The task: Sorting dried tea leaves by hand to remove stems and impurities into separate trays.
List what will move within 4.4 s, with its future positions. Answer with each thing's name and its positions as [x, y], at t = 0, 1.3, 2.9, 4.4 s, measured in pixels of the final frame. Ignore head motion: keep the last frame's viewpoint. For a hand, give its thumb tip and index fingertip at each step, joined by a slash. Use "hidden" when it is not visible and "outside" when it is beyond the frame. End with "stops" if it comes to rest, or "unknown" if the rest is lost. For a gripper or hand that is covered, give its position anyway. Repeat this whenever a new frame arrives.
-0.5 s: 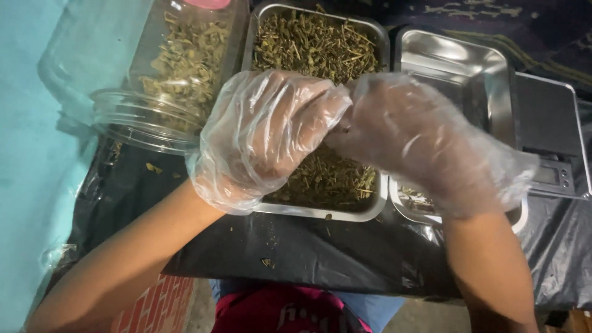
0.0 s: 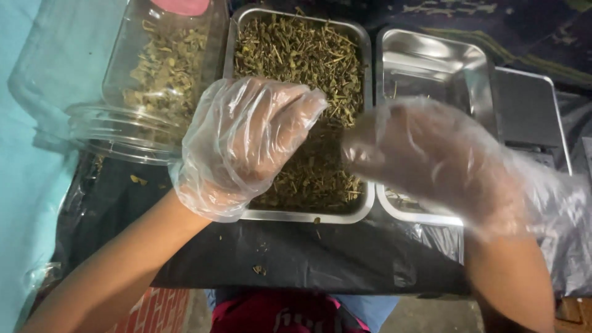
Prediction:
left hand: [303, 81]/[316, 78] [346, 126]/[337, 110] [332, 86]/[343, 65] [320, 107]/[325, 111]
right hand: [417, 107]/[378, 114] [354, 135]/[354, 141] [395, 99]/[395, 128] [371, 134]/[360, 118]

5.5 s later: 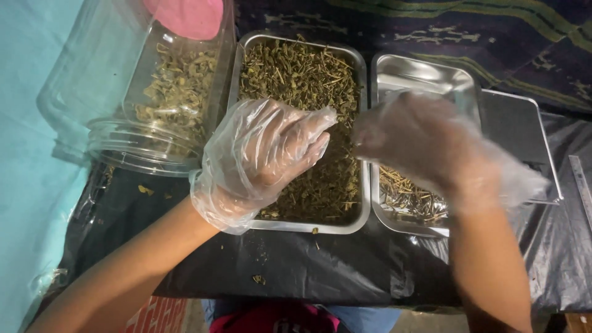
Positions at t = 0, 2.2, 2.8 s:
left hand: [322, 125]/[328, 113] [301, 112]/[315, 101] [306, 118]/[314, 101]
right hand: [429, 111]/[402, 123] [353, 139]/[329, 140] [314, 157]/[313, 157]

